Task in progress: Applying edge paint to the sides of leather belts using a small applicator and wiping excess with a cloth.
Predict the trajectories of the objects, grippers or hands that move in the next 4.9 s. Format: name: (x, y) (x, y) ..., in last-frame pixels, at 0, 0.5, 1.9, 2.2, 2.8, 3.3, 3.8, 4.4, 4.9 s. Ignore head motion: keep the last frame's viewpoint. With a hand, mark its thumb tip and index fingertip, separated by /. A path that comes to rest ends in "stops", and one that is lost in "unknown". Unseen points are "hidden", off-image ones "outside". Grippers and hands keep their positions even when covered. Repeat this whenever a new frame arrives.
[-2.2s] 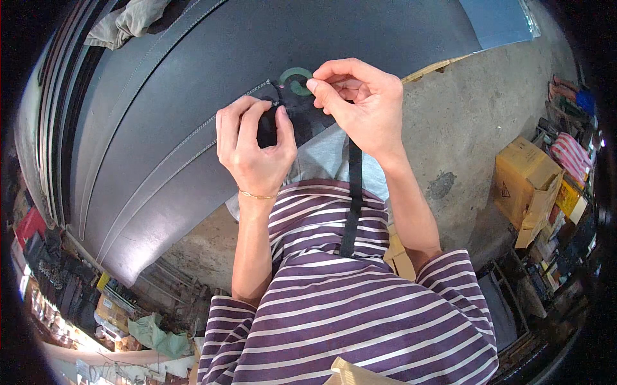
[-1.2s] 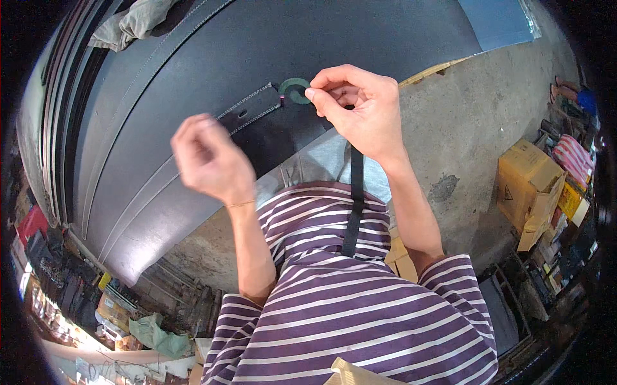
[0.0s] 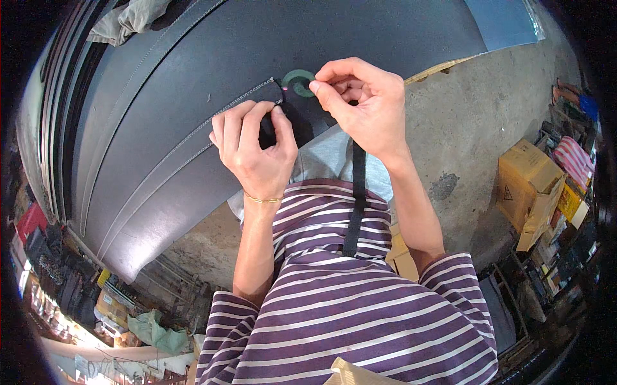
green incense coil piece: (299, 82) (294, 88) (294, 94) (297, 86) (301, 80) (298, 87) (297, 86) (308, 78) (308, 78)
grey cloth rag: (130, 18) (130, 18) (130, 18) (130, 18) (130, 18) (130, 18) (130, 18) outside (140, 9)
left hand: (276, 112)/(273, 103) (276, 109)/(273, 103) (277, 110)/(273, 104) (270, 112)/(266, 108) (279, 107)/(275, 99) (256, 109)/(256, 109) (218, 119)/(201, 118) outside (133, 16)/(116, 15)

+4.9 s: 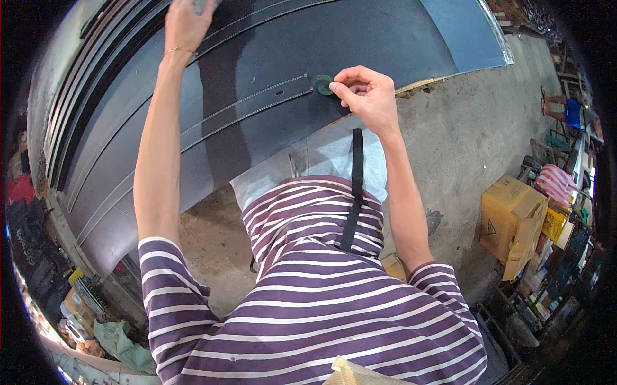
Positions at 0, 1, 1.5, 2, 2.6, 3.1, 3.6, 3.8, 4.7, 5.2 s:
green incense coil piece: (323, 85) (379, 55) (369, 58) (353, 59) (334, 70) (322, 86) (321, 86) (322, 87) (364, 60) (383, 61)
grey cloth rag: (201, 5) (288, 80) (230, 97) (263, 91) (283, 95) (228, 112) (226, 112) (228, 112) (284, 94) (282, 95)
left hand: (196, 8)/(181, 1) (308, 89)/(280, 62) (238, 105)/(226, 81) (293, 108)/(284, 81) (292, 116)/(296, 103) (254, 121)/(250, 99) (254, 122)/(249, 100) (254, 121)/(250, 99) (309, 115)/(308, 82) (301, 119)/(309, 92)
right hand: (323, 85)/(324, 81) (388, 63)/(390, 59) (378, 65)/(380, 53) (366, 64)/(367, 51) (347, 71)/(348, 60) (332, 85)/(329, 77) (333, 84)/(330, 76) (333, 84)/(330, 77) (375, 65)/(372, 52) (390, 65)/(383, 52)

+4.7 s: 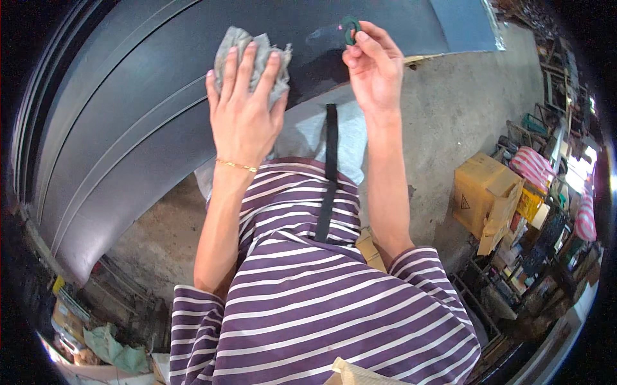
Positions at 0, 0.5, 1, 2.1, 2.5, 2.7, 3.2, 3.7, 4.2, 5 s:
green incense coil piece: (350, 30) (373, 33) (427, 65) (416, 57) (420, 58) (422, 61) (398, 54) (478, 145) (458, 140) (378, 26)
grey cloth rag: (253, 65) (252, 67) (252, 71) (252, 68) (250, 69) (250, 69) (250, 68) (450, 64) (232, 4) (210, 10)
black stitched leather belt: (161, 114) (161, 114) (161, 114) (161, 114) (161, 114) (161, 114) (161, 114) (161, 114) (161, 114) (112, 151)
left hand: (281, 89)/(282, 52) (271, 94)/(282, 63) (270, 96)/(282, 64) (265, 92)/(272, 61) (263, 92)/(272, 62) unknown
right hand: (363, 36)/(361, 22) (380, 38)/(375, 23) (430, 74)/(433, 66) (425, 65)/(429, 60) (424, 65)/(427, 57) (418, 67)/(425, 61) (396, 73)/(394, 60) (472, 134)/(477, 134) (454, 140)/(459, 140) (383, 31)/(389, 27)

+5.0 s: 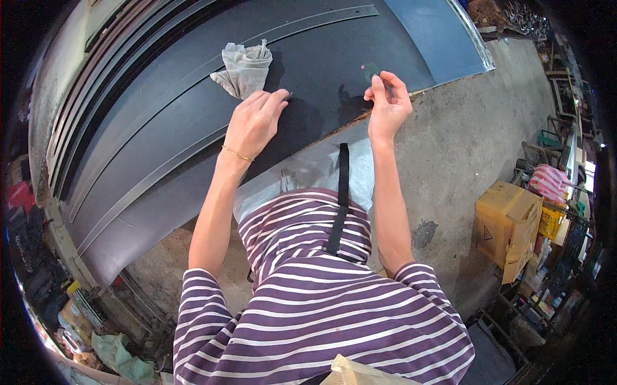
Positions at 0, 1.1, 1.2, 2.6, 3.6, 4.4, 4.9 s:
green incense coil piece: (371, 73) (372, 79) (372, 79) (370, 76) (325, 100) (317, 110) (320, 117)
black stitched leather belt: (171, 165) (163, 175) (164, 177) (175, 178) (181, 178) (188, 172) (188, 171)
left hand: (285, 103)/(286, 93) (284, 126)/(283, 112) (284, 128)/(282, 114) (299, 139)/(299, 125) (285, 135)/(286, 127) (288, 141)/(286, 135) (295, 142)/(288, 135)
right hand: (375, 77)/(380, 73) (381, 79)/(385, 75) (381, 79)/(384, 76) (378, 77)/(384, 72) (333, 96)/(331, 87) (323, 110)/(322, 103) (329, 117)/(330, 113)

